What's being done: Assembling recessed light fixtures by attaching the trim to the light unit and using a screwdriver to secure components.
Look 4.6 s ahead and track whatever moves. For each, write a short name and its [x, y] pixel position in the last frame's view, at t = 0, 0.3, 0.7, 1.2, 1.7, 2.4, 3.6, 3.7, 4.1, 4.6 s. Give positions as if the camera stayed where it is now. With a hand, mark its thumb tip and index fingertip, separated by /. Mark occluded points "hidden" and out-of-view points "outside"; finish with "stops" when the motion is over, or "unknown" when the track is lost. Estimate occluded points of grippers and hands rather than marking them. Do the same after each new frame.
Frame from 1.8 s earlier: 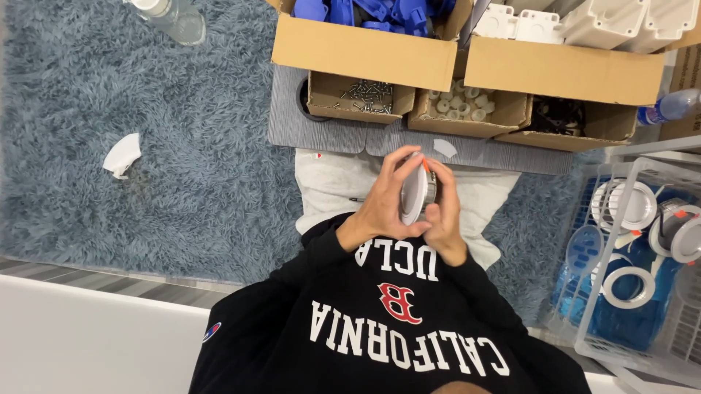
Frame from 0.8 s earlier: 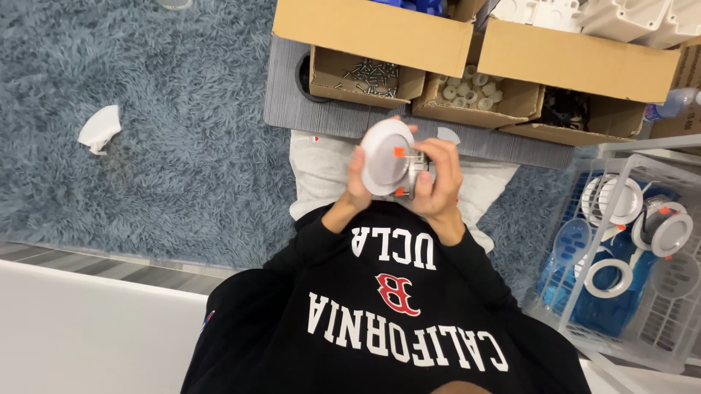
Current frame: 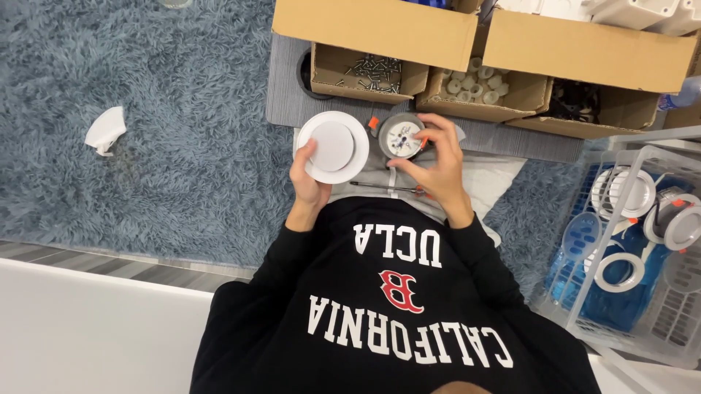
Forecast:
white trim ring: [333, 147] [348, 153] [366, 156] [382, 151] [382, 148] [414, 156] [420, 158] [419, 158] [422, 169] [419, 169]
frosted white diffuser disc: [332, 147] [343, 154] [362, 162] [394, 170] [461, 83] stops
left hand: [311, 143]/[320, 122] [325, 140]/[336, 122] [345, 150]/[345, 117] [379, 163]/[369, 124] [369, 159]/[362, 117] [358, 149]/[384, 122] [390, 170]/[390, 145] [388, 168]/[390, 147] [388, 171]/[389, 168] [386, 169]/[386, 171]
right hand: [388, 160]/[417, 137] [395, 152]/[427, 122] [402, 147]/[419, 123] [441, 187]/[442, 151] [512, 110]/[510, 102] [439, 165]/[447, 162] [457, 161]/[462, 143] [457, 160]/[457, 147] [453, 168]/[461, 163] [451, 168]/[459, 161]

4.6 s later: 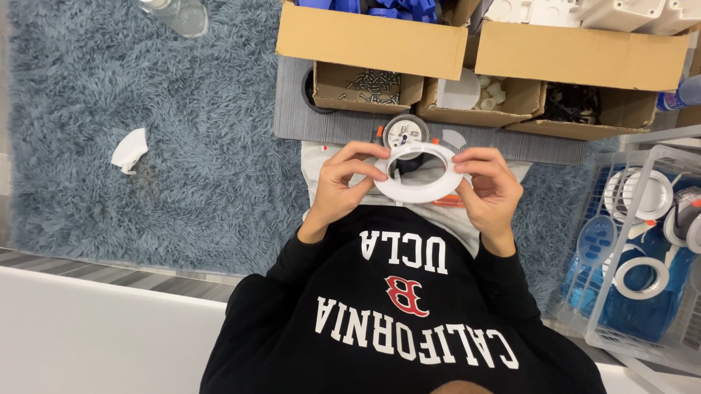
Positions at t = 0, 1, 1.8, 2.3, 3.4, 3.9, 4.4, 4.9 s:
orange-handled screwdriver: [445, 201] [445, 201] [445, 201] [445, 201] [419, 195] [439, 188] [510, 142] [453, 110]
left hand: [386, 174]/[386, 176] [385, 176]/[382, 168] [387, 178]/[385, 176] [390, 173]/[390, 154] [347, 19]/outside [395, 150]/[385, 125] [423, 160]/[391, 115] [422, 155]/[391, 119]
right hand: [450, 171]/[457, 164] [443, 175]/[449, 168] [441, 175]/[449, 169] [441, 179]/[451, 166] [413, 205]/[416, 191] [459, 210]/[459, 193] [563, 168]/[580, 144] [502, 139]/[547, 108]

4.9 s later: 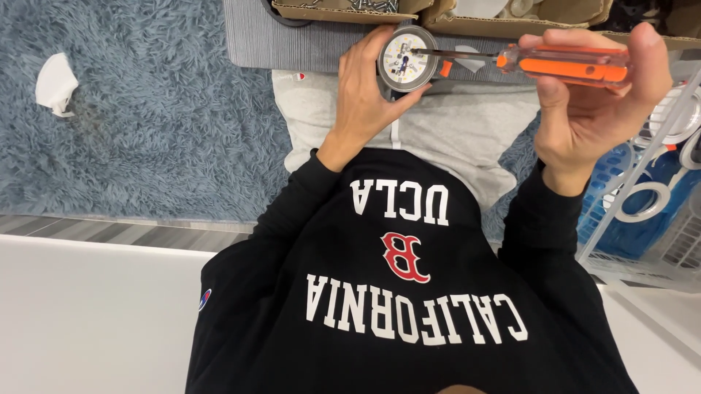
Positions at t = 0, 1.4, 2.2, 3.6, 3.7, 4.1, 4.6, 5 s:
orange-handled screwdriver: [520, 60] [463, 52] [478, 54] [519, 60] [514, 62] [497, 60] [479, 71] [465, 81]
right hand: [550, 74]/[645, 33] [447, 48]/[460, 2] [445, 50]/outside [529, 64]/[669, 18] [522, 63]/[658, 15] [499, 69]/[615, 14] [469, 86]/[523, 49] [444, 91]/[487, 61]

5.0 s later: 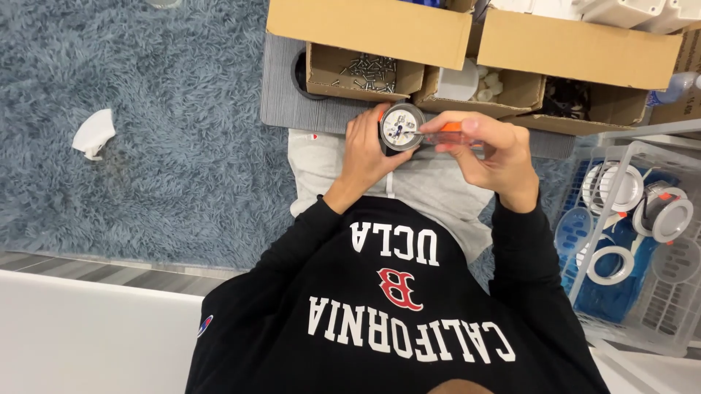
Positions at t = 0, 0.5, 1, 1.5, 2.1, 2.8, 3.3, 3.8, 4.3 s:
gray LED light unit with orange clips: [401, 127] [404, 128] [403, 129] [403, 129] [398, 132] [399, 129] [388, 157] [401, 174] [417, 173]
orange-handled screwdriver: [444, 132] [452, 144] [463, 126] [457, 128] [415, 123] [481, 191] [415, 193] hidden hidden
left hand: [414, 145]/[386, 107] [415, 147]/[388, 108] [412, 148]/[385, 111] [415, 146]/[387, 111] [411, 147]/[386, 110] [409, 147]/[383, 109] [406, 180]/[379, 115] [419, 203]/[400, 132] [404, 186]/[391, 153]
right hand: [429, 147]/[458, 124] [442, 158]/[474, 145] [466, 133]/[522, 114] [459, 130]/[504, 113] [399, 127]/[395, 109] [466, 210]/[475, 187] [414, 204]/[406, 184] [411, 196]/[418, 173] [434, 181]/[447, 169]

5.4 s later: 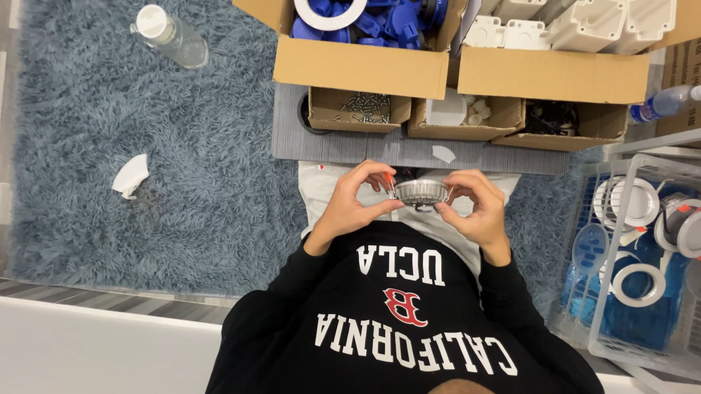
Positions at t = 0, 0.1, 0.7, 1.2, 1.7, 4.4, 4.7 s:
left hand: [403, 204]/[394, 170] [401, 203]/[396, 174] [399, 192]/[392, 181] [399, 192]/[398, 173] [405, 193]/[406, 172] [430, 221]/[436, 207] [428, 224]/[435, 209]
right hand: [434, 201]/[446, 181] [432, 202]/[445, 182] [433, 196]/[436, 189] [447, 185]/[439, 193] [431, 196]/[440, 178] unknown

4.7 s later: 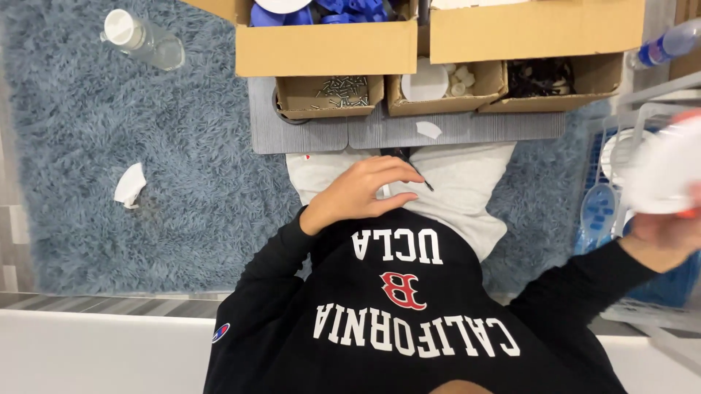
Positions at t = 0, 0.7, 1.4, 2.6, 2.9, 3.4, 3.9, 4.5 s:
white trim ring: hidden [404, 187] [396, 173] [320, 156] [341, 158] [372, 168] [360, 163] [380, 159]
frosted white diffuser disc: hidden [403, 188] [394, 173] [320, 156] [341, 158] [378, 171] [446, 117] [428, 79]
gray LED light unit with orange clips: hidden [419, 182] [409, 165] [402, 147] [400, 142] [396, 137] stops
left hand: [416, 199]/[422, 182] [410, 219]/[426, 172] [404, 196]/[392, 130] [288, 151]/[305, 130] [310, 149]/[328, 132] [348, 160]/[363, 154] [332, 160]/[351, 143] [355, 164]/[363, 144]

